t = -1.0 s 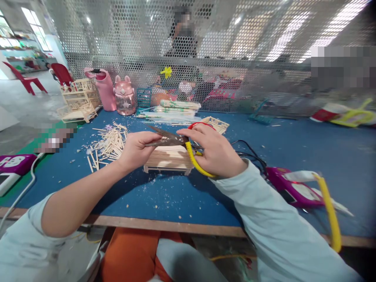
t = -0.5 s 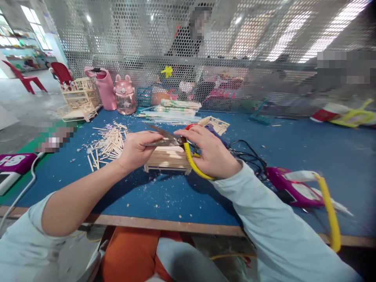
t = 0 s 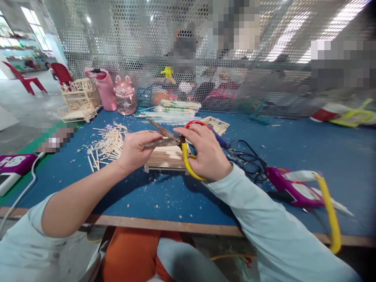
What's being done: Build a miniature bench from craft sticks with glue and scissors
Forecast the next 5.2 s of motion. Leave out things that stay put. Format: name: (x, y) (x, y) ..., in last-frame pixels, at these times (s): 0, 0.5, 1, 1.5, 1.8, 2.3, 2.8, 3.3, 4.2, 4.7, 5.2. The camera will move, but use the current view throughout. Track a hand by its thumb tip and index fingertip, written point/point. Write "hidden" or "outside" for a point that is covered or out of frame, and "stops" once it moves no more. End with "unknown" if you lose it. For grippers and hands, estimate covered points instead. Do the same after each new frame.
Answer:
scissors with red and yellow handles: (182, 141) (182, 139) (190, 135) (185, 137) (181, 139) (193, 136) (196, 135) (199, 135) (199, 131) (184, 139) (182, 139)
short wooden stick pieces: hidden (162, 136) (160, 136) (165, 142) (166, 141) (168, 141) (171, 141) (172, 141) (169, 141) stops
left hand: (158, 140)/(167, 140) (159, 137)/(165, 137) (164, 133)/(166, 131) (167, 137)/(169, 130) (170, 138)/(168, 131) (161, 128)/(167, 130) (162, 135)/(166, 132) (164, 136)/(167, 135) (172, 146)/(174, 139) (169, 139)/(169, 135) (173, 142)/(170, 138)
right hand: (183, 151)/(173, 131) (183, 150)/(173, 129) (183, 144)/(181, 130) (169, 149)/(175, 135) (165, 152)/(175, 136) (172, 142)/(183, 132) (175, 142)/(185, 132) (177, 140)/(189, 129) (178, 138)/(189, 127) (162, 157)/(179, 134) (163, 156)/(177, 135)

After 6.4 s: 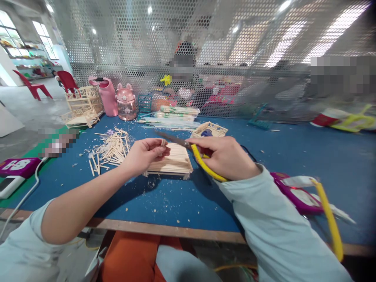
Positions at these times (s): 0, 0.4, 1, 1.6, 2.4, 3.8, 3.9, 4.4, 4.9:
scissors with red and yellow handles: (190, 146) (189, 146) (185, 149) (183, 150) (183, 151) (189, 139) (190, 140) (190, 141) (177, 148)
left hand: (167, 148)/(168, 145) (166, 148)/(168, 147) (165, 153)/(171, 149) (163, 152)/(170, 149) (160, 152)/(168, 150) (166, 147)/(169, 142) (167, 149)/(169, 137) (164, 142)/(162, 134) (167, 144)/(160, 136)
right hand: (194, 151)/(182, 143) (192, 153)/(181, 141) (188, 157)/(175, 142) (184, 156)/(172, 142) (188, 157)/(174, 144) (181, 148)/(177, 138) (180, 147)/(179, 138) (175, 149)/(178, 139) (160, 156)/(177, 138)

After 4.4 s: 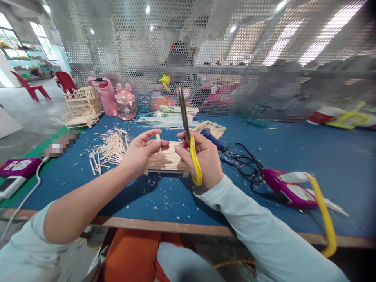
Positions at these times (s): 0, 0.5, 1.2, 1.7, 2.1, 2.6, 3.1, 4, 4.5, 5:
scissors with red and yellow handles: (189, 139) (176, 146) (177, 149) (176, 146) (176, 145) (189, 137) (187, 139) (184, 151) (184, 153) (185, 154)
short wooden stick pieces: (159, 143) (162, 144) (169, 155) (161, 146) (163, 145) (173, 154) (171, 157) hidden hidden hidden
left hand: (164, 141)/(161, 133) (167, 142)/(159, 135) (168, 161)/(177, 160) (167, 141)/(166, 144) (172, 146)/(172, 147) (177, 152)/(175, 156) (181, 162)/(179, 165) (164, 154)/(170, 154) (159, 155)/(173, 155) (159, 155)/(173, 154)
right hand: (174, 147)/(178, 138) (160, 154)/(177, 136) (171, 162)/(173, 143) (163, 163)/(172, 140) (161, 163)/(171, 142) (173, 149)/(182, 132) (170, 153)/(178, 135) (175, 173)/(174, 148) stops

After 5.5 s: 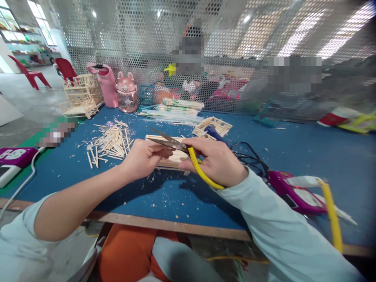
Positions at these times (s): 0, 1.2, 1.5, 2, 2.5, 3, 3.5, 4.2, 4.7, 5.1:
scissors with red and yellow handles: (188, 149) (187, 149) (187, 149) (187, 149) (188, 149) (187, 149) (231, 118) (192, 151) (192, 152) (189, 153)
left hand: (165, 151)/(174, 154) (159, 151)/(175, 152) (158, 150)/(174, 150) (158, 149)/(173, 150) (158, 148)/(173, 150) (160, 151)/(173, 153) (173, 148)/(174, 149) (168, 151)/(175, 152) (165, 153)/(173, 157) (168, 155)/(176, 157)
right hand: (177, 166)/(177, 145) (173, 171)/(175, 139) (173, 171)/(176, 138) (172, 172)/(176, 138) (173, 172)/(177, 138) (173, 174)/(175, 140) (207, 130)/(203, 121) (186, 161)/(183, 151) (185, 163)/(181, 149) (181, 169)/(178, 149)

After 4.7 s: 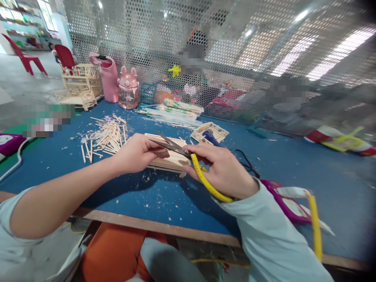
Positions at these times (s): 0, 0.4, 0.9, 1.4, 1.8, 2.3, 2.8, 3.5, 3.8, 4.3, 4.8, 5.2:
left hand: (164, 153)/(172, 157) (168, 155)/(175, 158) (165, 155)/(177, 160) (170, 160)/(179, 165) (164, 156)/(178, 160) (163, 155)/(176, 159) (166, 156)/(177, 160) (156, 153)/(172, 159) (161, 152)/(173, 157) (154, 153)/(170, 155) (156, 153)/(174, 154) (158, 156)/(170, 162)
right hand: (184, 165)/(180, 151) (179, 170)/(177, 150) (175, 179)/(176, 147) (174, 184)/(174, 148) (173, 173)/(175, 151) (173, 170)/(176, 153) (172, 170)/(175, 156) (171, 178)/(176, 150) (172, 169)/(177, 159) (170, 182)/(175, 148) stops

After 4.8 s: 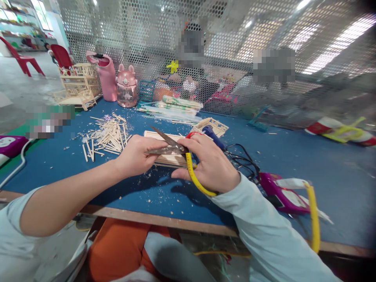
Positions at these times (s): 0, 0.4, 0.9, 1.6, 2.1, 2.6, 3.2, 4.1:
scissors with red and yellow handles: (186, 151) (188, 153) (196, 133) (220, 146) stops
miniature craft stick bench: (167, 152) (167, 152) (167, 152) (165, 150) (171, 129) (167, 146) (166, 158) (166, 158)
short wooden stick pieces: hidden hidden (164, 146) (137, 132) (137, 129) (125, 134) (133, 136) (137, 135)
left hand: (157, 150)/(174, 150) (159, 153)/(171, 158) (166, 144)/(171, 146) (143, 133)/(140, 138) (137, 125)/(141, 123) (145, 141)/(140, 142) (141, 138)/(138, 141) (138, 138)/(140, 138)
right hand: (171, 179)/(174, 144) (172, 177)/(175, 145) (183, 145)/(190, 133) (191, 150)/(179, 137) (185, 135)/(182, 137) (186, 152)/(184, 147) (196, 154)/(186, 153) (211, 135)/(214, 130)

